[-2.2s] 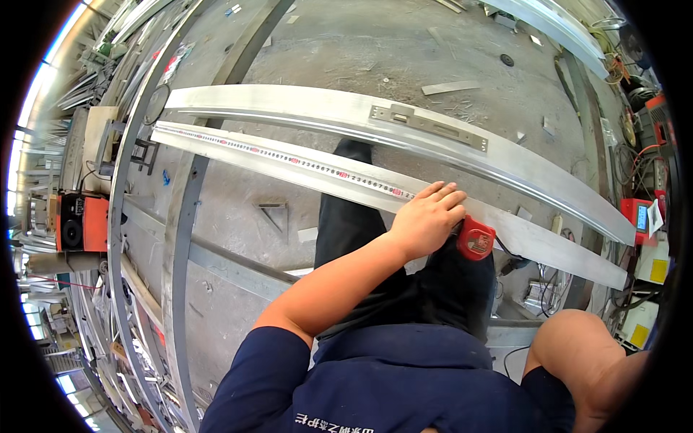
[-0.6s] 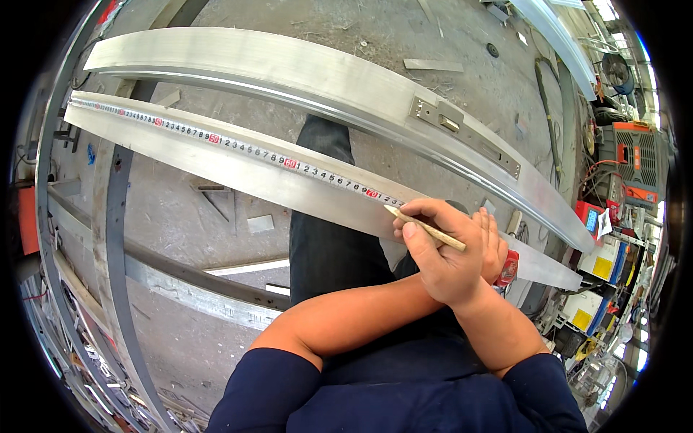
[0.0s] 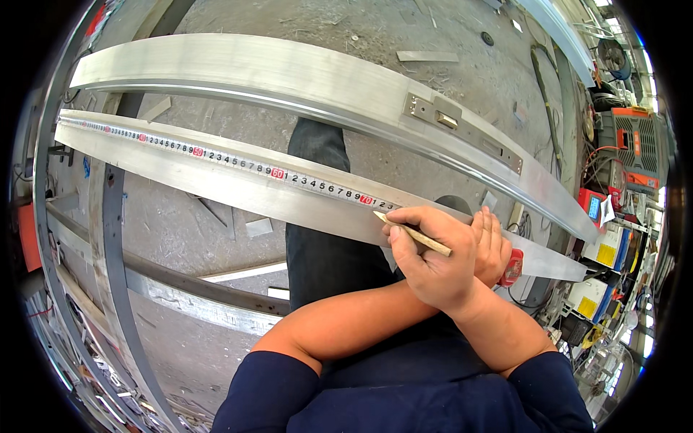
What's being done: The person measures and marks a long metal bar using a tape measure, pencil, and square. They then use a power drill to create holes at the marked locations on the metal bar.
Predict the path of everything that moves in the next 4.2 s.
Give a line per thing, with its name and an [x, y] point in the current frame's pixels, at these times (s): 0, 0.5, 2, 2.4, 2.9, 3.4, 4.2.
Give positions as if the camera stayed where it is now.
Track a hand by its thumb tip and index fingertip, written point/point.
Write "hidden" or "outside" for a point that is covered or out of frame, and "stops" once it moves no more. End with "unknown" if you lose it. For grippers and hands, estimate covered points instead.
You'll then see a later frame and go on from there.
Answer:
red tape measure: [512, 266] hidden [512, 260] [501, 270] [504, 300] [490, 326] [510, 352]
wooden pencil: [413, 233] [411, 232] [529, 255] [505, 253] [515, 287] [520, 274] [527, 249]
right hand: [392, 234]/[390, 219] [391, 231]/[390, 219] [493, 262]/[513, 235] [470, 273]/[502, 242] [489, 313]/[510, 282] [482, 330]/[495, 317] [499, 264]/[521, 234]

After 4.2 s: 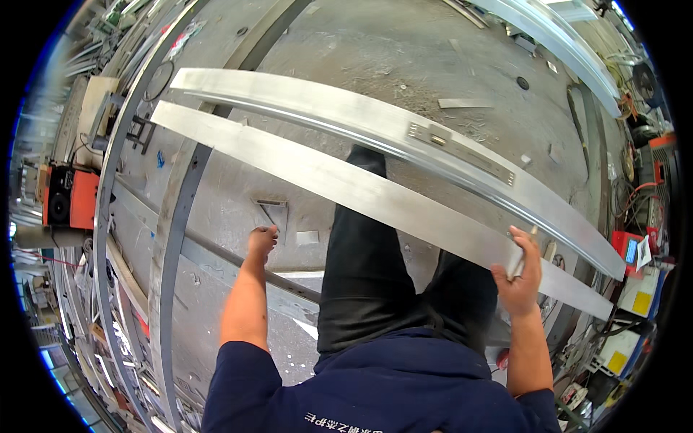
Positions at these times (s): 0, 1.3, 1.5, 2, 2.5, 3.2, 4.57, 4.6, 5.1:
wooden pencil: [522, 253] [483, 238] [477, 234] [463, 229] [465, 231] [472, 236] [485, 242] [485, 242] [423, 218]
metal triangle square: [274, 213] [279, 236] [258, 227] [248, 262] [306, 216] [359, 213] stops
left hand: [275, 226]/[275, 232] [277, 213]/[274, 214] [245, 234]/[239, 233] [203, 266]/[213, 253] [307, 230]/[286, 201] [374, 182]/[367, 164] [376, 184]/[368, 165] [375, 184]/[368, 165] [378, 199]/[374, 166]
right hand: [494, 265]/[516, 240] [456, 250]/[477, 224] [452, 246]/[473, 218] [441, 243]/[463, 214] [439, 251]/[463, 215] [447, 263]/[470, 220] [451, 262]/[482, 222] [452, 261]/[482, 222] [411, 216]/[407, 203]

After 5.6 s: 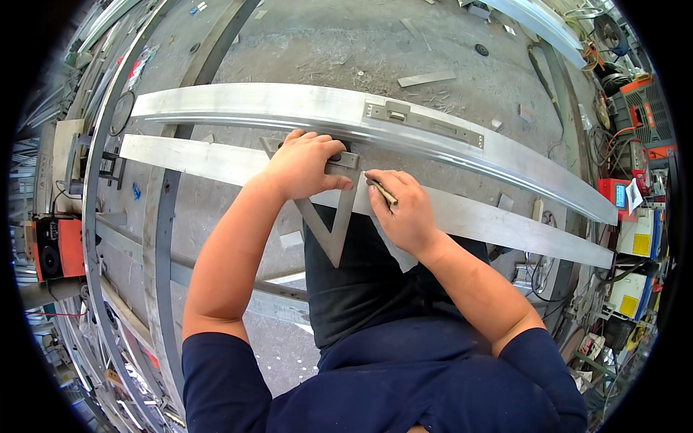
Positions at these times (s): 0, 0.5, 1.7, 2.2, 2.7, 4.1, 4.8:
red tape measure: hidden hidden [541, 324] [509, 319] [403, 307] [376, 287] [383, 288]
wooden pencil: [380, 189] [387, 282] [586, 275] [538, 277] [444, 273] [404, 173] [406, 194]
metal triangle square: [326, 202] [325, 201] [214, 305] [235, 294] stops
left hand: [346, 186]/[338, 155] [347, 184]/[338, 151] [217, 300]/[220, 298] [219, 245]/[204, 240] [428, 284]/[426, 265] [366, 230]/[363, 241] [369, 234]/[363, 242]
right hand: [372, 190]/[369, 176] [380, 290]/[369, 280] [584, 268]/[585, 260] [500, 321]/[515, 314] [429, 303]/[430, 279] [390, 183]/[381, 181] [392, 198]/[389, 194]

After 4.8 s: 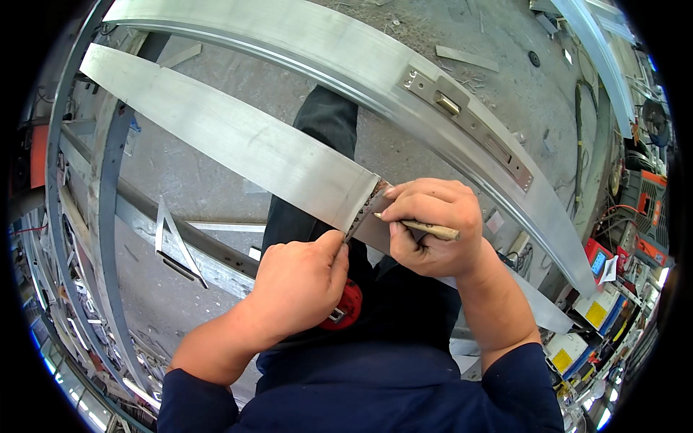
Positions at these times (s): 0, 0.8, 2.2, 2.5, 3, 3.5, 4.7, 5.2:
red tape measure: [343, 306] [345, 306] [406, 330] [424, 330] [417, 330] [429, 334] stops
wooden pencil: [418, 225] [420, 228] [539, 269] [524, 282] [508, 271] [492, 284] [492, 285] [511, 288]
left hand: [346, 250]/[335, 256] [347, 249]/[333, 258] [427, 284]/[416, 292] [442, 289]/[430, 301] [431, 290]/[423, 293] [437, 294]/[431, 294] stops
right hand: [395, 219]/[394, 218] [397, 222]/[396, 221] [528, 261]/[528, 254] [513, 278]/[511, 270] [490, 272]/[492, 263] [475, 276]/[480, 275] [475, 276]/[480, 275] [491, 277]/[497, 275]

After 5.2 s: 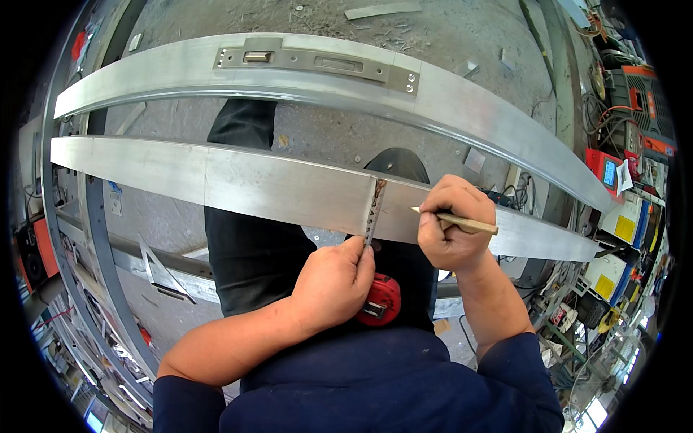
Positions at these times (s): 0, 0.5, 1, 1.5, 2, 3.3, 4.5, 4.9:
red tape measure: [379, 301] [346, 312] [480, 297] [473, 320] [473, 320] hidden hidden hidden
wooden pencil: [456, 220] [415, 278] [488, 287] [510, 289] hidden [421, 186] stops
metal triangle square: [161, 274] [161, 274] [161, 274] [161, 274] [161, 274] [333, 111] [344, 112] [344, 109]
left hand: [370, 250]/[367, 254] [328, 248]/[336, 230] [288, 275]/[288, 264] [170, 248]/[173, 252] [186, 276]/[196, 277] [244, 151]/[251, 129] [279, 139]/[279, 129] [275, 148]/[276, 123]
right hand: [423, 213]/[425, 208] [364, 318]/[381, 266] [474, 292]/[492, 285] [502, 281]/[515, 276] [518, 214]/[541, 194] [390, 183]/[395, 168] stops

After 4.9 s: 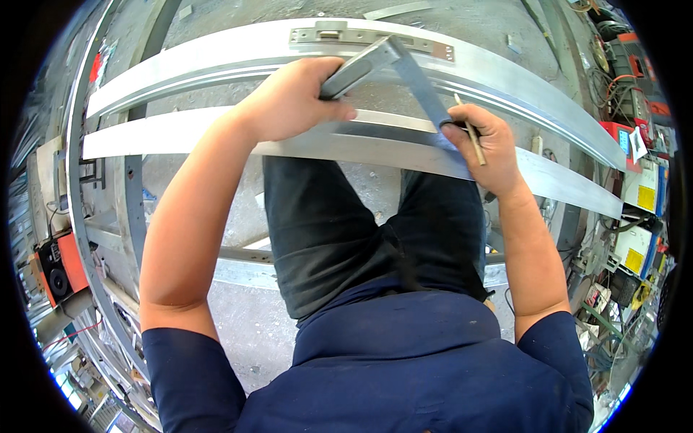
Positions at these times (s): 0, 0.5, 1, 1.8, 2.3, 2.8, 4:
wooden pencil: [470, 130] [468, 130] [468, 131] [470, 132] [475, 129] [468, 134] [503, 139]
metal triangle square: [388, 89] [366, 92] [366, 92] [386, 89] [388, 89] [392, 92] [313, 162]
left hand: [346, 108]/[344, 88] [338, 124]/[341, 87] [339, 123]/[341, 89] [344, 124]/[346, 80] [345, 120]/[341, 83] [393, 112]/[376, 61] [291, 105]/[295, 122]
right hand: [444, 131]/[445, 120] [442, 131]/[443, 121] [442, 130]/[443, 120] [443, 131]/[446, 121] [447, 129]/[447, 117] [444, 134]/[447, 121] [466, 142]/[489, 111]

